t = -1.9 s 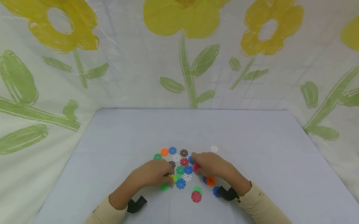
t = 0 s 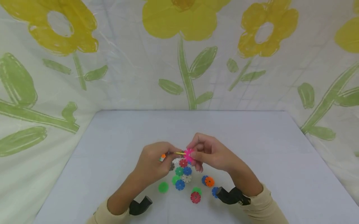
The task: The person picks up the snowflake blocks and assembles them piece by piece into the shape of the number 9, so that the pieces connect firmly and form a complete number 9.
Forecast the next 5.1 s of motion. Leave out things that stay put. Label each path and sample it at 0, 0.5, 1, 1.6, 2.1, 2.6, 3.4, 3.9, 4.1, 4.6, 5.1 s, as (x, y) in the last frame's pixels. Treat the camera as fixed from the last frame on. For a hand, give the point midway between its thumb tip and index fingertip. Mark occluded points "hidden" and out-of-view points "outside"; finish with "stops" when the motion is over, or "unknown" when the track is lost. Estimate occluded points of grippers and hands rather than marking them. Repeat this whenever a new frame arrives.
yellow snowflake block: (179, 153) (183, 156) (177, 158) (172, 156) (169, 153) (168, 152) (173, 159) stops
pink snowflake block: (189, 156) (190, 158) (185, 158) (181, 154) (178, 152) (177, 151) (182, 159) (182, 160) stops
dark blue snowflake block: (209, 157) (209, 157) (209, 157) (209, 157) (209, 157) (198, 151) (191, 155) (189, 156) (188, 156) stops
left hand: (178, 155) (180, 157) (184, 159) (179, 157) (175, 154) (175, 154) (181, 160) (179, 162) stops
right hand: (188, 155) (187, 156) (185, 153) (203, 156) (208, 157) (197, 153) (189, 157) (187, 157) (188, 156) (186, 158) (186, 159)

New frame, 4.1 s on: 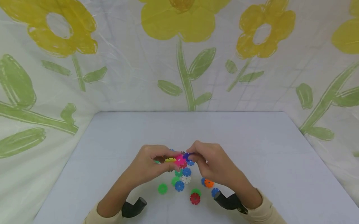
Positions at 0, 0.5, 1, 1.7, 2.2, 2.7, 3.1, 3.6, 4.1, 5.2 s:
yellow snowflake block: (171, 161) (171, 161) (171, 161) (170, 162) (159, 168) (162, 166) (165, 165) (163, 164) hidden hidden
pink snowflake block: (180, 161) (180, 162) (181, 163) (180, 163) (165, 164) (164, 159) (166, 159) (165, 159) hidden hidden
dark blue snowflake block: (187, 157) (186, 158) (186, 159) (184, 158) (173, 155) (168, 151) (168, 152) (169, 152) (177, 152) (179, 155)
brown snowflake block: (169, 167) (169, 167) (169, 167) (169, 167) (169, 167) (169, 167) (169, 170) (172, 159) (183, 151) (181, 154)
left hand: (178, 162) (178, 164) (178, 165) (177, 166) (167, 158) (163, 153) (164, 154) (164, 153) (172, 155) (171, 154)
right hand: (186, 157) (185, 159) (185, 159) (181, 159) (173, 156) (168, 171) (163, 166) (172, 156) (185, 149) (181, 154)

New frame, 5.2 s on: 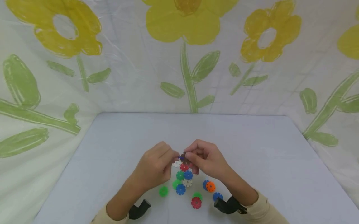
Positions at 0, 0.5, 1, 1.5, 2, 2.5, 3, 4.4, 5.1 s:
yellow snowflake block: hidden (171, 165) (169, 172) (170, 174) (170, 176) (170, 179) (169, 183) (174, 185) (170, 177)
pink snowflake block: hidden (171, 162) (170, 166) (171, 167) (171, 169) (171, 171) (172, 174) (173, 180) (168, 173)
dark blue snowflake block: (182, 157) (176, 153) (174, 157) (174, 159) (174, 159) (174, 161) (175, 163) (172, 171) (168, 165)
brown snowflake block: (185, 157) (182, 154) (180, 152) (181, 153) (181, 153) (181, 154) (182, 158) (176, 166) hidden
brown snowflake block: (184, 158) (184, 158) (184, 158) (201, 153) (200, 152) (195, 149) (190, 154) (185, 162) (179, 157)
right hand: (184, 157) (184, 147) (181, 160) (198, 156) (197, 155) (191, 147) (187, 153) (179, 159) (198, 173)

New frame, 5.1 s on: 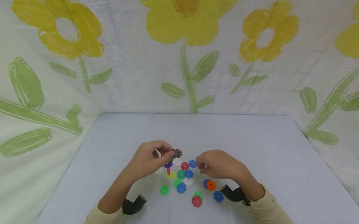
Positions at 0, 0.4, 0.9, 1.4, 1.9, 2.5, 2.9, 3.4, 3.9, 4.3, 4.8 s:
yellow snowflake block: (171, 175) (169, 175) (171, 176) (178, 165) hidden hidden hidden (178, 172) (161, 172) (156, 177) (162, 176)
pink snowflake block: (168, 171) (166, 171) (169, 172) (175, 164) hidden hidden hidden (173, 169) (159, 167) (154, 170) (160, 170)
dark blue snowflake block: (168, 164) (165, 163) (167, 164) (174, 158) hidden hidden hidden (172, 163) (158, 160) (155, 163) (159, 162)
brown snowflake block: (177, 153) (174, 152) (174, 152) (179, 149) (184, 156) (183, 158) (181, 155) (178, 153) (164, 149) stops
orange snowflake block: (211, 185) (212, 186) (204, 172) (195, 153) (193, 155) (190, 156) (189, 155) (184, 153) (171, 147) stops
orange snowflake block: (165, 156) (165, 156) (165, 156) (165, 156) (165, 156) (165, 156) (165, 156) (165, 156) (165, 156) (165, 156) (167, 165)
left hand: (172, 155) (169, 153) (169, 154) (173, 153) (177, 156) (177, 158) (177, 157) (175, 156) (164, 148) stops
right hand: (198, 172) (208, 185) (203, 176) (197, 159) (197, 159) (194, 161) (192, 160) (188, 156) (169, 159) (165, 158) (168, 166)

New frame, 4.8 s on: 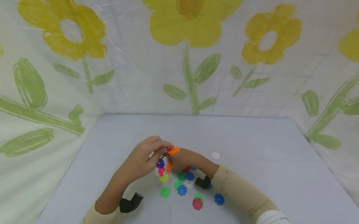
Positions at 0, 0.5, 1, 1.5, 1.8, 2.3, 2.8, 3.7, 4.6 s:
yellow snowflake block: (164, 177) (170, 181) (169, 190) (171, 190) (168, 189) (166, 189) (178, 191) (172, 182) (178, 183)
pink snowflake block: (162, 171) (165, 174) (167, 183) (168, 184) (166, 185) (165, 184) (173, 187) (166, 180) (172, 181)
dark blue snowflake block: (160, 164) (162, 166) (166, 174) (169, 176) (168, 177) (168, 179) (168, 181) (161, 175) (166, 177)
brown snowflake block: (165, 153) (167, 153) (173, 162) (175, 164) (174, 164) (173, 164) hidden hidden hidden
orange snowflake block: (173, 151) (173, 148) (180, 157) (182, 159) (183, 160) (182, 160) hidden hidden hidden
orange snowflake block: (169, 167) (178, 158) (194, 154) (193, 155) (193, 155) (191, 156) (187, 157) (177, 155) (176, 156)
red snowflake block: (197, 204) (197, 204) (197, 204) (197, 204) (197, 204) (197, 204) (197, 204) (194, 201) (189, 167)
left hand: (167, 150) (168, 150) (175, 158) (177, 161) (177, 160) (176, 158) (180, 161) (170, 157) (170, 157)
right hand: (169, 168) (178, 162) (188, 154) (187, 156) (188, 157) (186, 157) (183, 158) (190, 203) (187, 166)

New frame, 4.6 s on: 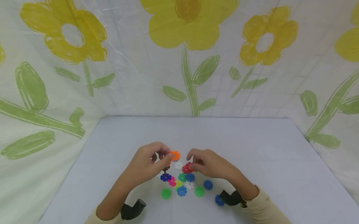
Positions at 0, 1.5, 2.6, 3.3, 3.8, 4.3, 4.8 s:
yellow snowflake block: (178, 184) hidden (196, 187) (186, 182) (183, 176) (183, 183) (181, 185)
pink snowflake block: (172, 181) hidden (188, 184) (178, 180) (176, 175) (176, 182) (173, 184)
dark blue snowflake block: (165, 177) hidden (182, 182) (171, 179) (170, 173) (170, 180) (167, 182)
brown snowflake block: (165, 170) hidden (178, 181) (167, 177) (166, 173) (166, 180) hidden
orange snowflake block: (175, 156) (185, 164) hidden (165, 160) (163, 157) (167, 163) (169, 166)
red snowflake block: (189, 167) (193, 165) (184, 167) (173, 158) (171, 155) (176, 161) (177, 166)
red snowflake block: (186, 170) (186, 170) hidden (189, 173) (188, 161) (187, 159) (185, 163)
light blue snowflake block: (190, 177) (190, 177) (190, 177) (196, 183) stops
left hand: (170, 157) (180, 166) (182, 170) (171, 161) (170, 159) (174, 165) (174, 170)
right hand: (187, 166) (190, 162) (182, 166) (187, 174) (186, 164) (184, 162) (182, 165)

